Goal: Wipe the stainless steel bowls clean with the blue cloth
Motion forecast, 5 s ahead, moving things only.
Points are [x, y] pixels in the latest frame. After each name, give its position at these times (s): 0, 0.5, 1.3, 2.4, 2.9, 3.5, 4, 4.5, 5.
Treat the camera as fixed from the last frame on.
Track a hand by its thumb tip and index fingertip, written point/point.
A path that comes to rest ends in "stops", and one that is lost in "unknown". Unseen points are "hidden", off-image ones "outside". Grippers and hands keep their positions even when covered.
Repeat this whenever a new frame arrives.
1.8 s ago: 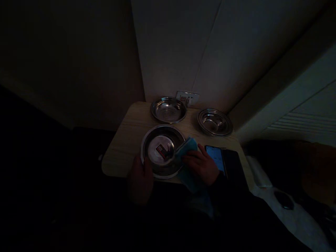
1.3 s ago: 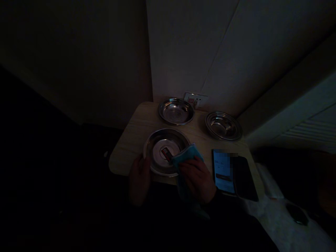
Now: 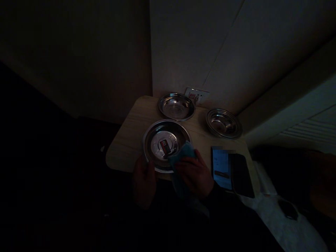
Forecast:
blue cloth: [182, 159] [174, 159] [168, 158] [175, 160] [181, 158] [182, 156] [177, 157] [176, 158] [174, 155]
left hand: [154, 159]/[151, 155] [155, 161]/[152, 156] [154, 161]/[150, 157] [154, 164]/[148, 158] [158, 165]/[154, 161] [151, 157]/[149, 151] [154, 157]/[150, 151] [153, 158]/[149, 152] [154, 161]/[149, 155]
right hand: [178, 172]/[172, 171] [169, 171]/[164, 170] [163, 170]/[159, 170] [167, 172]/[163, 172] [178, 171]/[173, 170] [177, 171]/[173, 170] [170, 170]/[166, 170] [171, 170]/[167, 170] [167, 169]/[164, 169]

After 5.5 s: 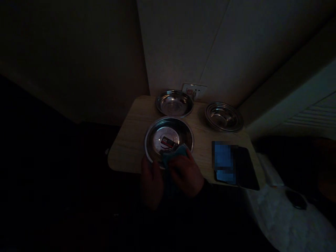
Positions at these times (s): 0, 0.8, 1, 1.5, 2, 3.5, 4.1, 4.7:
stainless steel bowl with label sticker: [169, 142] [164, 140] [167, 142] [166, 143] [161, 145] [165, 143] [165, 144] [167, 143]
blue cloth: [175, 155] [168, 153] [175, 155] [187, 155] [193, 162] [178, 151] [173, 154] [178, 151]
left hand: [154, 159]/[149, 152] [152, 160]/[148, 154] [152, 159]/[147, 153] [150, 157]/[147, 150] [141, 154]/[143, 155] [150, 156]/[151, 163] [148, 154]/[149, 161] [153, 156]/[154, 162]
right hand: [167, 167]/[164, 168] [165, 167]/[162, 168] [167, 167]/[164, 168] [190, 160]/[186, 159] [210, 151]/[206, 150] [174, 166]/[169, 165] [169, 168]/[163, 168] [176, 167]/[171, 163]

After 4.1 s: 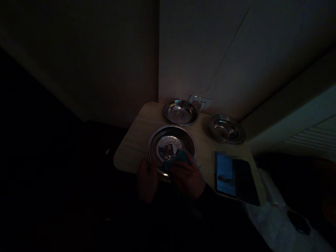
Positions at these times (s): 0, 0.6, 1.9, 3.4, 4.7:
right hand: [173, 173]/[167, 172] [180, 173]/[175, 168] [174, 174]/[169, 173] [175, 174]/[171, 173] [176, 172]/[172, 172]

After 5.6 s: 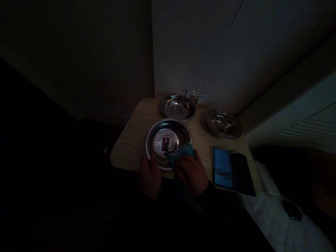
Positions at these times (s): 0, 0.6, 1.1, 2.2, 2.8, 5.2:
stainless steel bowl with label sticker: [169, 144] [168, 144] [167, 144] [166, 144] [164, 146] [163, 149]
blue cloth: [181, 156] [178, 156] [176, 155] [178, 155] [198, 169] [194, 171]
left hand: [152, 155]/[153, 162] [152, 155]/[153, 162] [153, 155]/[154, 162] [154, 157]/[155, 164] [150, 155]/[152, 160] [155, 168]/[156, 172]
right hand: [172, 168]/[168, 168] [172, 169]/[168, 168] [171, 168]/[167, 166] [172, 169]/[168, 169] [208, 154]/[205, 154] [206, 161]/[201, 156]

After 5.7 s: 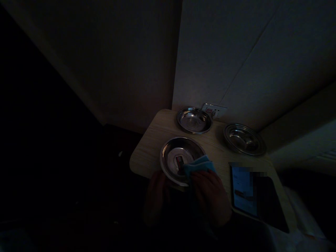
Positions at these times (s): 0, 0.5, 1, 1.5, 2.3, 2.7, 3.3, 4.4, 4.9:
blue cloth: [199, 169] [202, 169] [200, 172] [198, 169] [189, 168] [189, 169] [189, 167] [193, 168] [219, 187]
left hand: [164, 172]/[169, 177] [162, 161]/[164, 166] [167, 164]/[168, 173] [168, 164]/[170, 172] [168, 168]/[170, 176] [168, 169]/[170, 176] unknown
right hand: [195, 184]/[187, 178] [201, 187]/[193, 180] [200, 191]/[193, 186] [190, 183]/[187, 184] [187, 179]/[183, 181] [186, 179]/[182, 180] [186, 178]/[183, 178] [188, 181]/[185, 180] [231, 174]/[227, 169]

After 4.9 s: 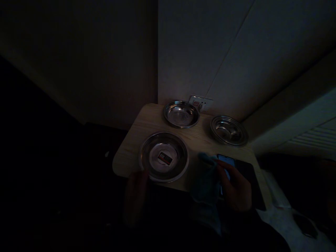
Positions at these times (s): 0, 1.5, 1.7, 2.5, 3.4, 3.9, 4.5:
stainless steel bowl with label sticker: hidden [158, 152] [159, 151] hidden [168, 150] stops
blue cloth: [206, 181] [175, 173] [174, 173] [174, 176] [170, 172] [173, 180] [169, 171]
right hand: [217, 167]/[213, 162] [175, 177]/[172, 174] [175, 175]/[170, 168] [176, 175]/[170, 170] [167, 177]/[162, 175] stops

